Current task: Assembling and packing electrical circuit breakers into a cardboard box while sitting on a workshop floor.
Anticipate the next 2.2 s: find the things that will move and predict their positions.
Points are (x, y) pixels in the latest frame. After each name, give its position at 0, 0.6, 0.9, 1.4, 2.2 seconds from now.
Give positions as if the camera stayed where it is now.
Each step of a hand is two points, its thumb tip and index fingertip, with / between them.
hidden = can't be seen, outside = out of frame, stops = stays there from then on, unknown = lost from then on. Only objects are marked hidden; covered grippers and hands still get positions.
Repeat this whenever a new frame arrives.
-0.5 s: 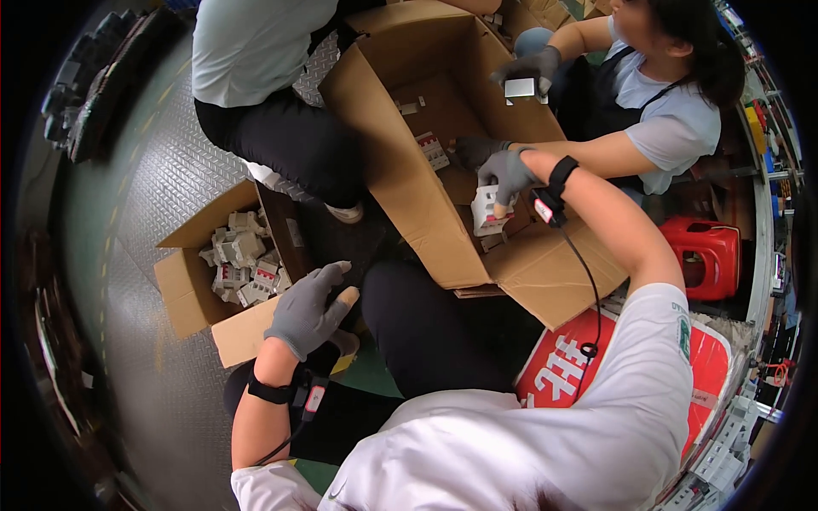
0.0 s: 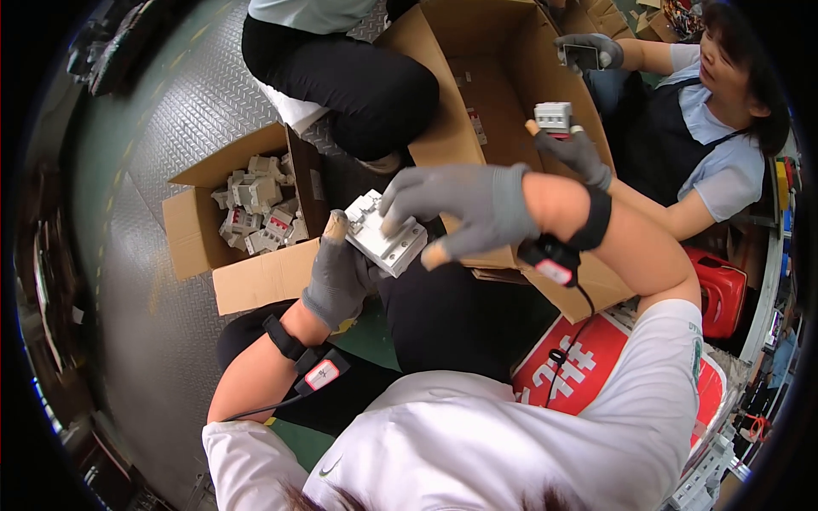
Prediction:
white circuit breaker: (385, 234) (365, 244) (351, 232) (358, 219) (360, 197)
small grey plastic cover: hidden hidden hidden (456, 167) (400, 210)
left hand: (334, 209)/(387, 202) (305, 221)/(371, 198) (305, 198)/(361, 199) (322, 202)/(363, 186) (348, 205)/(346, 169)
right hand: (429, 252)/(395, 230) (502, 204)/(515, 211) (495, 190)/(506, 187) (475, 214)/(474, 176) (392, 242)/(412, 178)

